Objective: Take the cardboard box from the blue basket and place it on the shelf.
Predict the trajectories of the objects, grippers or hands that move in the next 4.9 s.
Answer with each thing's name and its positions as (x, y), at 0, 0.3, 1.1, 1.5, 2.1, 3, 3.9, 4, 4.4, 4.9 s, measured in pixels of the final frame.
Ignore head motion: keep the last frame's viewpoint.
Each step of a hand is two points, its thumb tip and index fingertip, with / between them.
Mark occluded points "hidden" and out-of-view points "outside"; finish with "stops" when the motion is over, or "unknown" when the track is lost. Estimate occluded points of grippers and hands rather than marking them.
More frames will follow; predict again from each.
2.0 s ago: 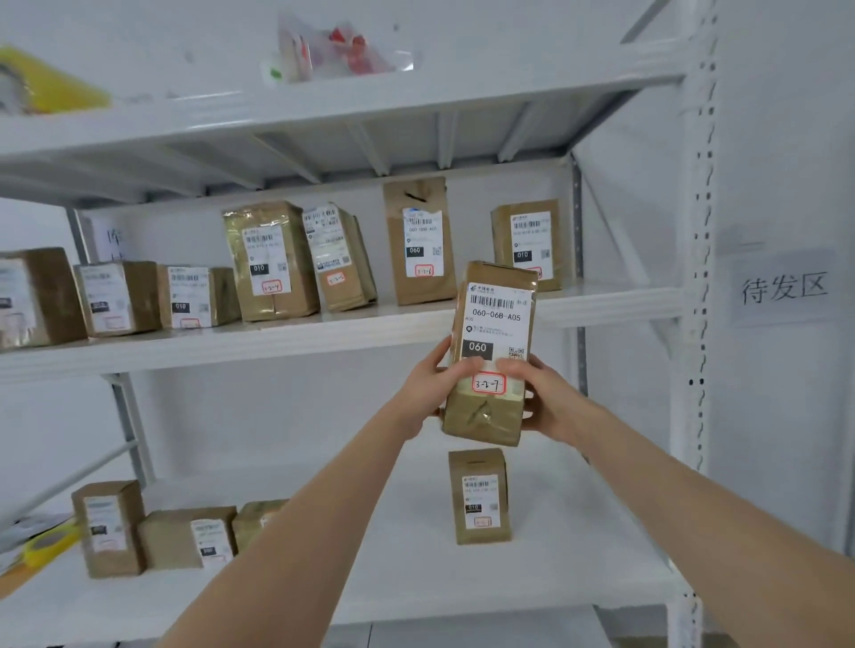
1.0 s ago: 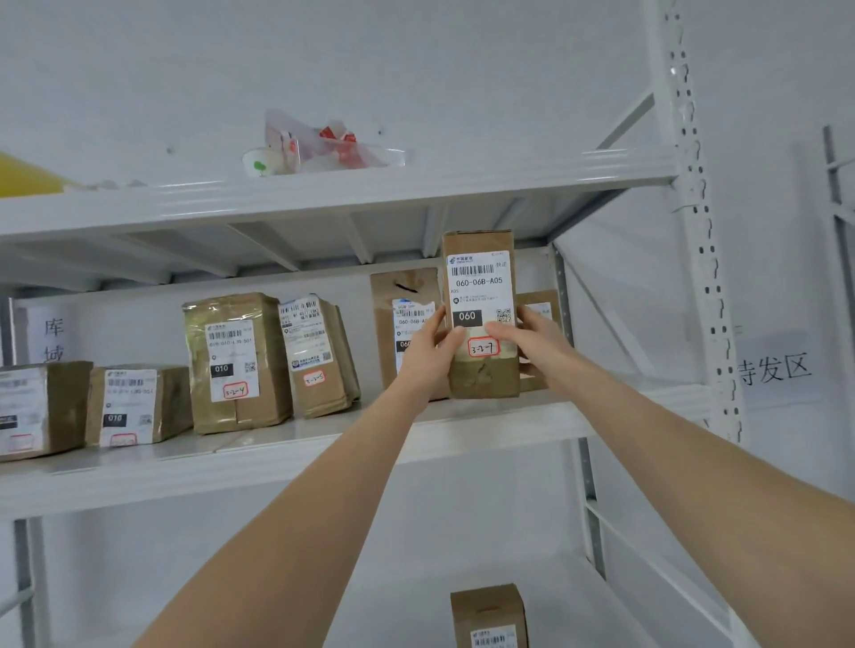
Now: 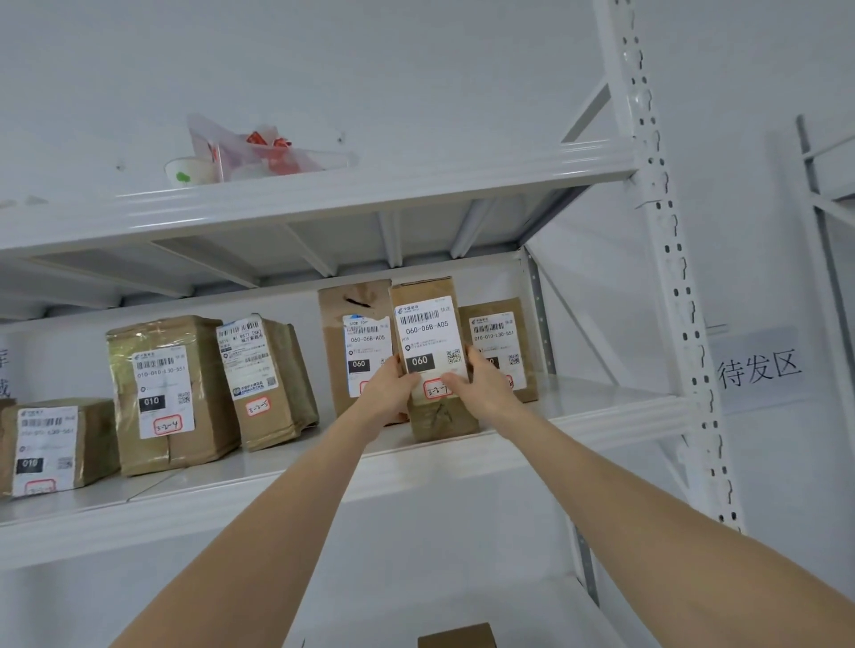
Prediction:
left hand: (413, 375)/(414, 360) (412, 371)/(408, 362) (398, 300)/(390, 251) (413, 310)/(407, 277) (417, 314)/(415, 280) (420, 317)/(419, 284) (401, 320)/(410, 287) (399, 326)/(405, 300) (407, 431)/(413, 399) outside/(435, 635)
right hand: (443, 373)/(454, 345) (436, 374)/(448, 346) (438, 382)/(447, 326) (439, 394)/(426, 349) (449, 388)/(428, 351) (454, 387)/(432, 352) (450, 394)/(432, 368) (452, 396)/(437, 368) (470, 461)/(453, 422) outside

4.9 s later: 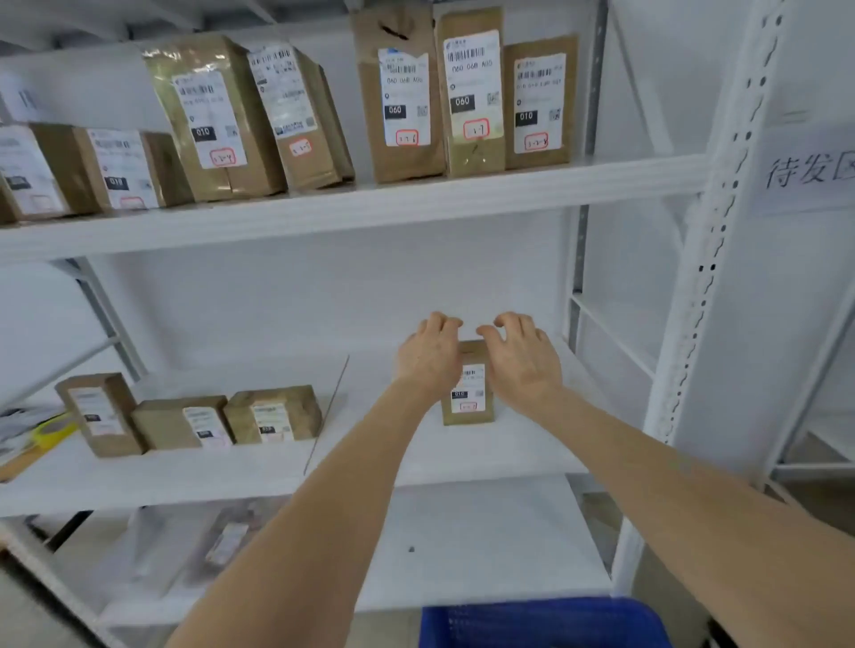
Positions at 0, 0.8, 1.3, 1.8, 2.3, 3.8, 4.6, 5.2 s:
flat brown cardboard box with 010 label: hidden outside outside outside outside (514, 470) (498, 429) (409, 471)
left hand: (448, 346)/(454, 315) (531, 619)/(524, 591) outside outside outside (481, 469)/(420, 472) (484, 468)/(471, 448) (389, 468)/(389, 464)
right hand: (498, 366)/(485, 334) (575, 612)/(559, 567) outside outside outside (551, 466)/(553, 479) (532, 468)/(525, 457) (423, 473)/(430, 469)

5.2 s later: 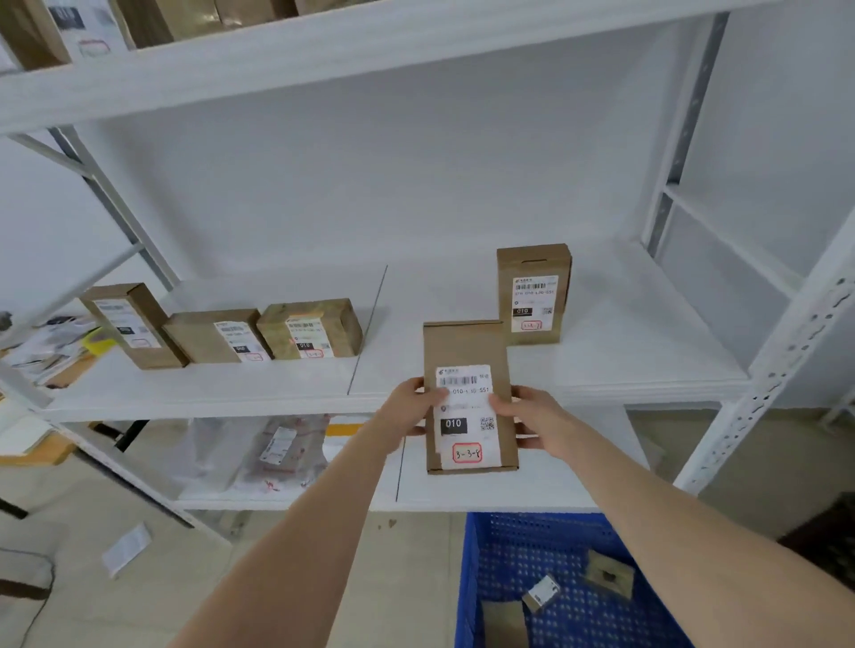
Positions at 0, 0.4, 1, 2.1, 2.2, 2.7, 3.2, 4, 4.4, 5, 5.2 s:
flat brown cardboard box with 010 label: (469, 397) (482, 398) (609, 332) (636, 319) (638, 321) (641, 319) (650, 320) (645, 315) stops
left hand: (446, 393)/(445, 387) (457, 378)/(456, 373) (584, 318)/(574, 307) (615, 312)/(594, 292) (615, 316)/(597, 296) (636, 303)/(597, 257) (619, 302)/(647, 269) (632, 282)/(661, 249) (624, 283)/(655, 252) (608, 314)/(633, 280) (602, 323)/(624, 285)
right hand: (487, 401)/(493, 394) (498, 405)/(506, 392) (639, 344)/(640, 329) (658, 331)/(671, 311) (660, 333)/(672, 313) (661, 331)/(676, 309) (677, 324)/(708, 288) (639, 366)/(650, 321) (633, 370)/(645, 329) (679, 304)/(675, 263) (673, 304)/(668, 266)

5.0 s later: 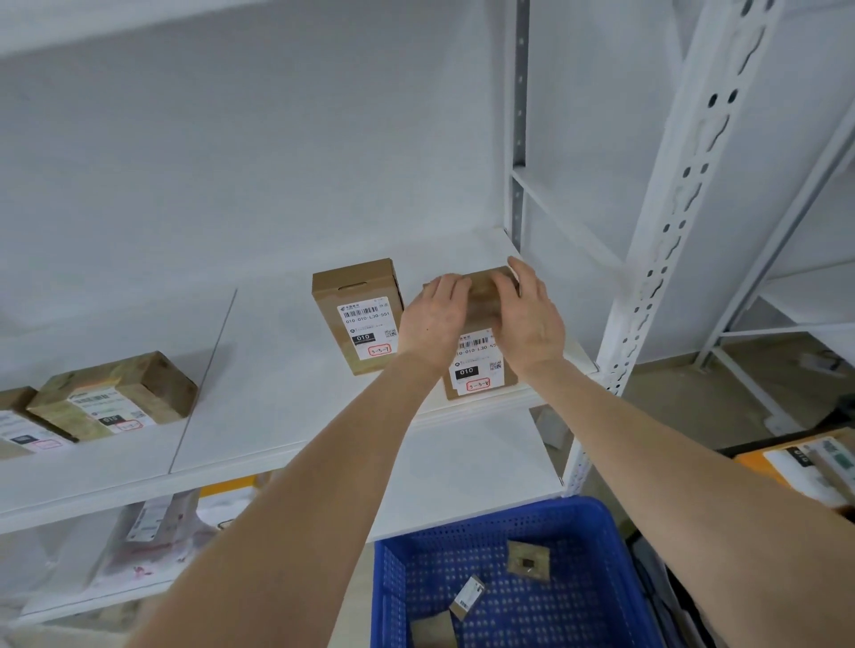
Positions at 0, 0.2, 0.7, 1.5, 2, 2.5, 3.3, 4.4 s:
flat brown cardboard box with 010 label: (480, 333) (476, 333) (472, 323) (468, 304) stops
left hand: (435, 338)/(455, 295) (433, 348)/(449, 302) (431, 331)/(444, 293) (429, 314)/(442, 275) (430, 310)/(443, 275) (435, 276)/(446, 243) (412, 330)/(419, 296) (478, 602)/(472, 573)
right hand: (506, 315)/(496, 270) (502, 316)/(492, 274) (492, 307)/(487, 268) (487, 291)/(482, 252) (487, 285)/(481, 246) (497, 284)/(488, 240) (480, 321)/(467, 289) (498, 619)/(515, 567)

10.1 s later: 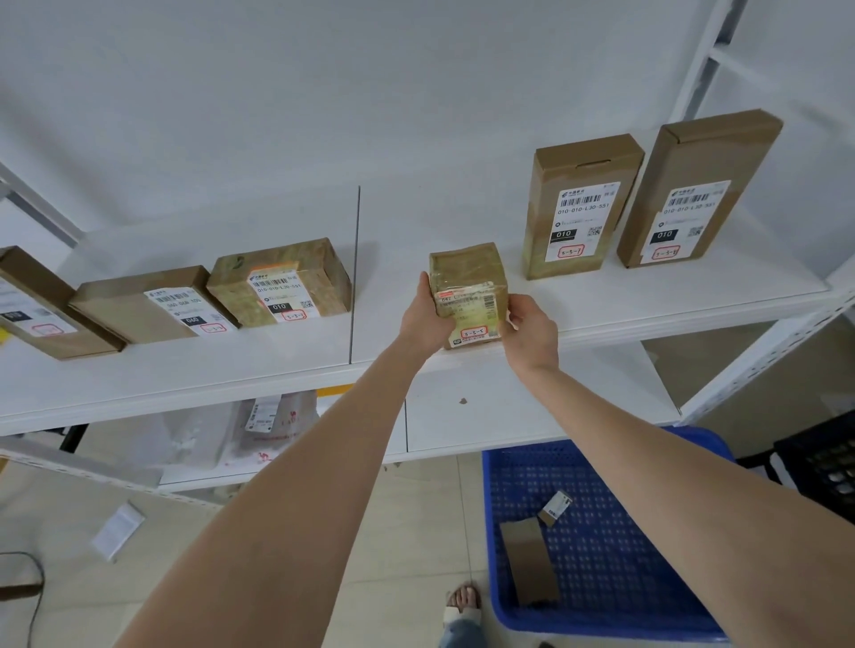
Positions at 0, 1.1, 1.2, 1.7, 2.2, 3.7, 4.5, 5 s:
small yellowish taped cardboard box: (469, 295) (472, 291) (472, 289) (471, 278) (470, 270) (466, 260) (464, 245) (463, 244)
left hand: (446, 323)/(443, 284) (450, 285)/(473, 249) (449, 284)/(472, 248) (445, 276)/(473, 242) (447, 267)/(471, 232) (441, 251)/(469, 225) (441, 235)/(466, 210) (439, 233)/(466, 208)
right hand: (501, 317)/(503, 299) (495, 377)/(488, 326) (497, 378)/(488, 324) (499, 360)/(487, 313) (493, 360)/(486, 315) (499, 336)/(488, 293) (495, 330)/(487, 289) (494, 323)/(489, 281)

